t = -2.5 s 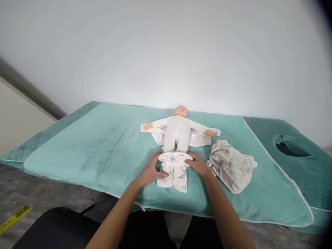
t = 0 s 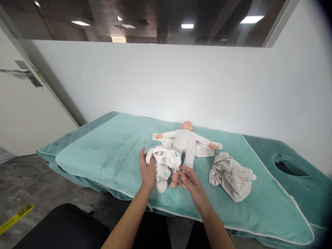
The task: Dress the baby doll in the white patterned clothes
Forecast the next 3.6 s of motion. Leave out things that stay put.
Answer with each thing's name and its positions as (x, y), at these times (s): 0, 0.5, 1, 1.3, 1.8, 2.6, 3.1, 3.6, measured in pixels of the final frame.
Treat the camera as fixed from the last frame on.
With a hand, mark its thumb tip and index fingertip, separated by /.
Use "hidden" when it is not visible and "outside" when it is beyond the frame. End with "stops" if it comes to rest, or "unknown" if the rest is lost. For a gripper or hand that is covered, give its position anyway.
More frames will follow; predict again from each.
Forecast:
baby doll: (185, 142) (185, 142) (185, 143) (188, 143) (151, 129) (134, 130) stops
white baby shirt with teal print: (202, 149) (202, 149) (202, 149) (202, 149) (202, 149) (189, 147) (177, 155) (190, 161)
left hand: (155, 156)/(148, 149) (178, 160)/(177, 151) (177, 158)/(178, 157) (183, 154)/(187, 156) (142, 139)/(148, 141) (111, 149)/(111, 146) (168, 156)/(167, 150) (165, 159)/(162, 147)
right hand: (183, 176)/(181, 169) (197, 136)/(199, 134) (187, 129)/(186, 131) (189, 128)/(188, 128) (158, 118)/(158, 115) (172, 133)/(178, 136) (168, 158)/(165, 157) (185, 182)/(179, 171)

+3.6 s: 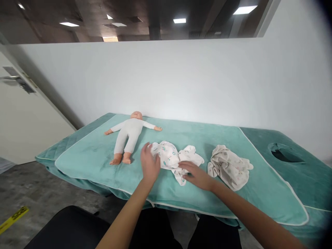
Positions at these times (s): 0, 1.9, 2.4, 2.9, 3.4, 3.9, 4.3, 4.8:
white baby pants with teal print: (168, 157) hidden hidden (68, 237) stops
cream patterned baby shirt: (230, 167) (234, 162) (236, 160) (189, 182) (169, 174) (177, 173) (173, 168) (177, 134)
cream patterned baby pants: hidden hidden hidden (230, 193) (228, 218) (232, 180) (233, 172) (233, 172)
right hand: (184, 177)/(178, 166) (227, 174)/(224, 165) (240, 155)/(234, 154) (193, 189)/(184, 172) (223, 185)/(221, 182) (223, 155)/(223, 152) (174, 148)/(172, 143) (198, 117)/(194, 116)

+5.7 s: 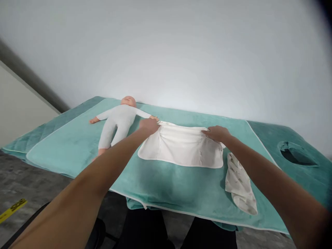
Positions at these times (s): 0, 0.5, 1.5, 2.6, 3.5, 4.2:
cream patterned baby shirt: (182, 145) (183, 141) (184, 141) (179, 140) (179, 143) (175, 143)
left hand: (160, 125)/(155, 124) (163, 125)/(163, 121) (179, 149)/(179, 150) (158, 152)/(161, 152) (143, 132)/(140, 131) (140, 132)/(139, 127)
right hand: (202, 131)/(209, 134) (197, 130)/(203, 131) (228, 138)/(227, 139) (200, 156)/(195, 155) (209, 165)/(202, 164) (204, 162)/(198, 160)

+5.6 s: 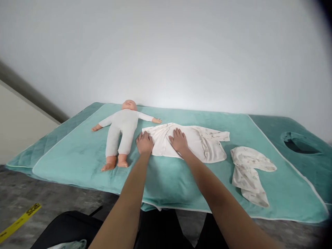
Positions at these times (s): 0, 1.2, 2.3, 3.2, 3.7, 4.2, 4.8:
left hand: (149, 137)/(149, 133) (164, 158)/(166, 156) (164, 156)/(165, 155) (164, 158)/(164, 159) unknown
right hand: (170, 136)/(174, 130) (191, 135)/(195, 130) (183, 146)/(185, 138) (189, 174)/(186, 163) (155, 124)/(157, 120) (129, 110)/(132, 113) (126, 107)/(124, 109)

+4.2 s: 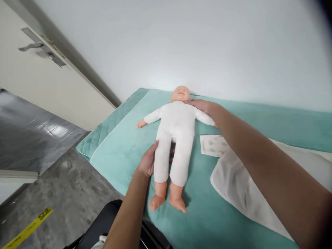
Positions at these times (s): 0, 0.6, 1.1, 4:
baby doll: (176, 126) (186, 141) outside outside
left hand: (158, 142)/(171, 142) (163, 165)/(177, 159) outside/(302, 236) (293, 229)/(306, 224)
right hand: (186, 101)/(186, 104) (192, 99)/(184, 100) outside/(314, 149) unknown

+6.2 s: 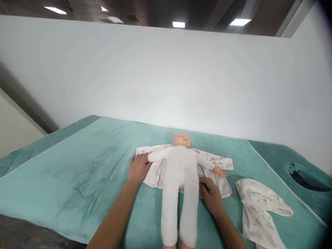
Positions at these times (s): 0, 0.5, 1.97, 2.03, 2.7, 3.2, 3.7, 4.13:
baby doll: (181, 170) (179, 167) (186, 172) (186, 172) (184, 164) (183, 168) (181, 167) (183, 165)
cream patterned baby shirt: (201, 173) (184, 167) (163, 167) (163, 167) (166, 164) (199, 174) (210, 173) (205, 172)
left hand: (150, 160)/(149, 153) (149, 159)/(148, 153) (166, 157)/(166, 158) (165, 156)/(165, 156) (158, 151)/(160, 153) (173, 138)/(173, 141) (195, 160)/(195, 156) (181, 170)/(179, 171)
right hand: (201, 183)/(197, 182) (147, 159)/(145, 151) (166, 155)/(164, 148) (168, 153)/(166, 147) (194, 159)/(193, 159) (190, 165)/(189, 161) (190, 158)/(188, 159) (191, 158)/(188, 161)

